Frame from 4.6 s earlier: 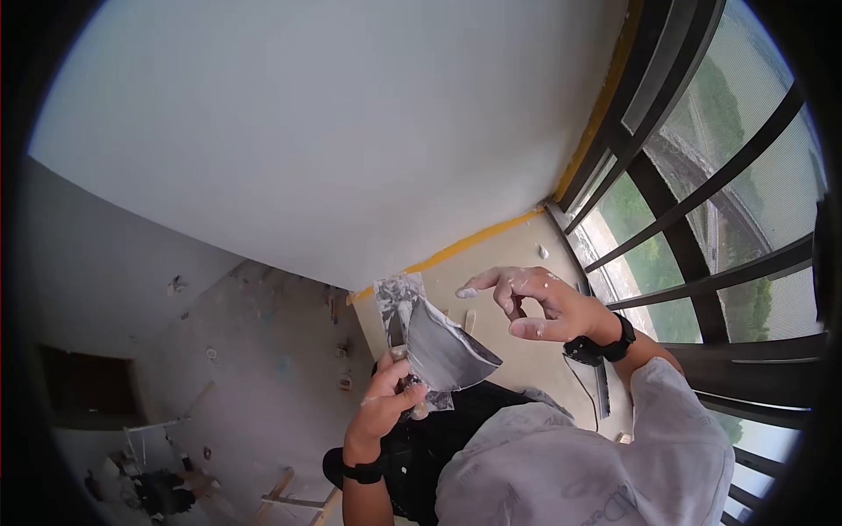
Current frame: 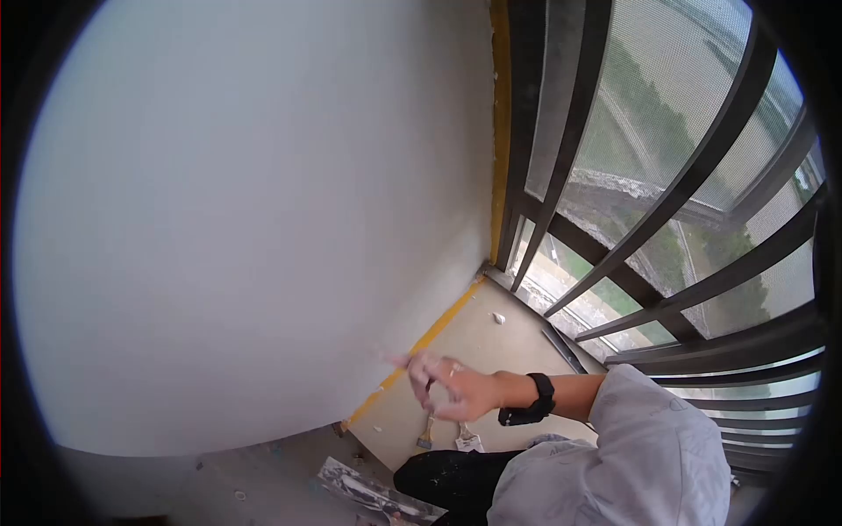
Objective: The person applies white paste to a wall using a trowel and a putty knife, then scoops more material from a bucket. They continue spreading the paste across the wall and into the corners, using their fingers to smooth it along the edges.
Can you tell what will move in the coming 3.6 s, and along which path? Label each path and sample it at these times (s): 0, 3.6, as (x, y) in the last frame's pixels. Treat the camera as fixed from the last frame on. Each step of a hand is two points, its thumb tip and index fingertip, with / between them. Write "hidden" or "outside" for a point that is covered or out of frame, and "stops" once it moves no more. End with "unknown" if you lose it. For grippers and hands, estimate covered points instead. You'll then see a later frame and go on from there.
rectangular steel trowel with wooden handle: (376, 494) outside
left hand: (376, 524)/(376, 515) outside
right hand: (435, 399)/(425, 374) outside

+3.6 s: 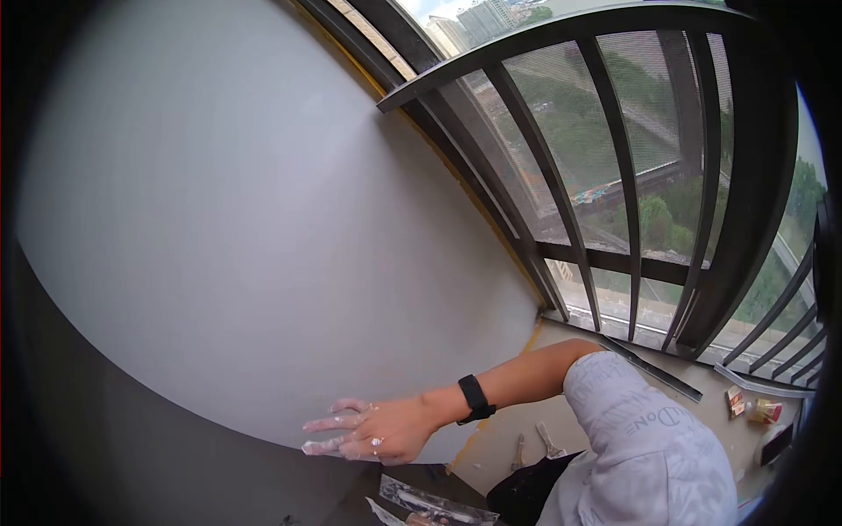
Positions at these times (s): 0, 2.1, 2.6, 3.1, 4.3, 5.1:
rectangular steel trowel with wooden handle: (435, 504) hidden hidden (434, 501) (453, 507) outside
wide putty knife with black handle: (387, 515) hidden hidden (378, 500) (405, 519) hidden

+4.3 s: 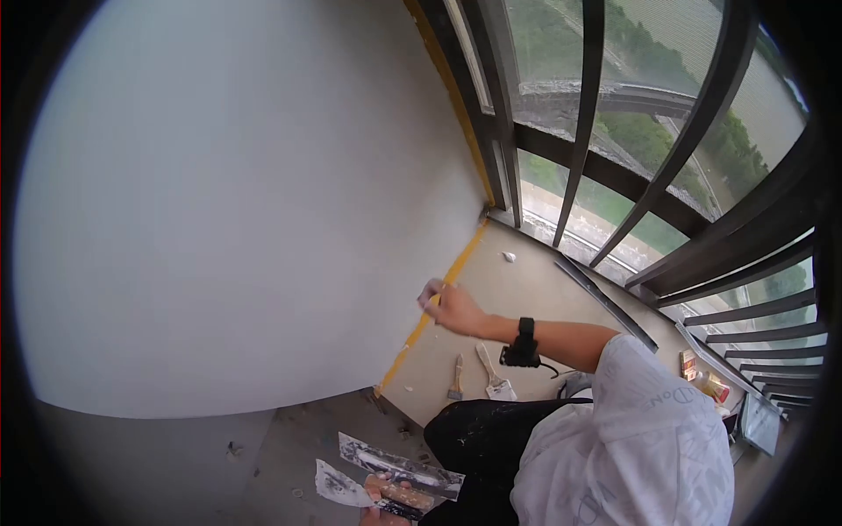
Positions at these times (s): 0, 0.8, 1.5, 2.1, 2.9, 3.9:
rectangular steel trowel with wooden handle: (399, 471) (389, 510) (386, 491) (391, 445) (390, 500) (392, 517)
wide putty knife with black handle: (347, 490) hidden hidden (383, 464) (348, 518) outside
left hand: (371, 507)/(374, 480) (398, 525)/(399, 520) (380, 511)/(380, 504) (390, 475)/(391, 462) outside/(375, 521) outside/(374, 525)
right hand: (429, 302)/(429, 300) (480, 215)/(479, 219) (459, 278)/(455, 267) (389, 444)/(330, 421) (469, 249)/(470, 248) (378, 427)/(376, 420)

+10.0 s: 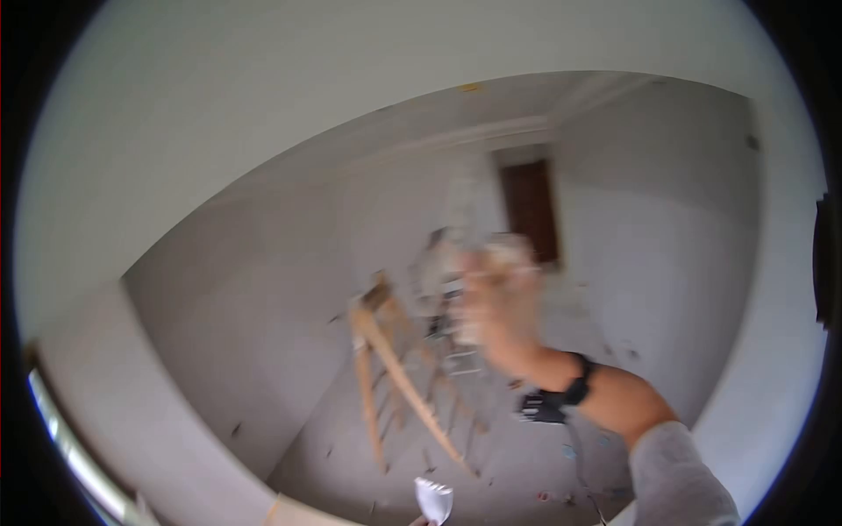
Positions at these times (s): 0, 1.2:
rectangular steel trowel with wooden handle: (460, 263) (523, 475)
wide putty knife with black handle: (433, 501) outside
left hand: (431, 519)/(436, 524) outside
right hand: (465, 261)/(470, 264) (510, 461)/(521, 462)

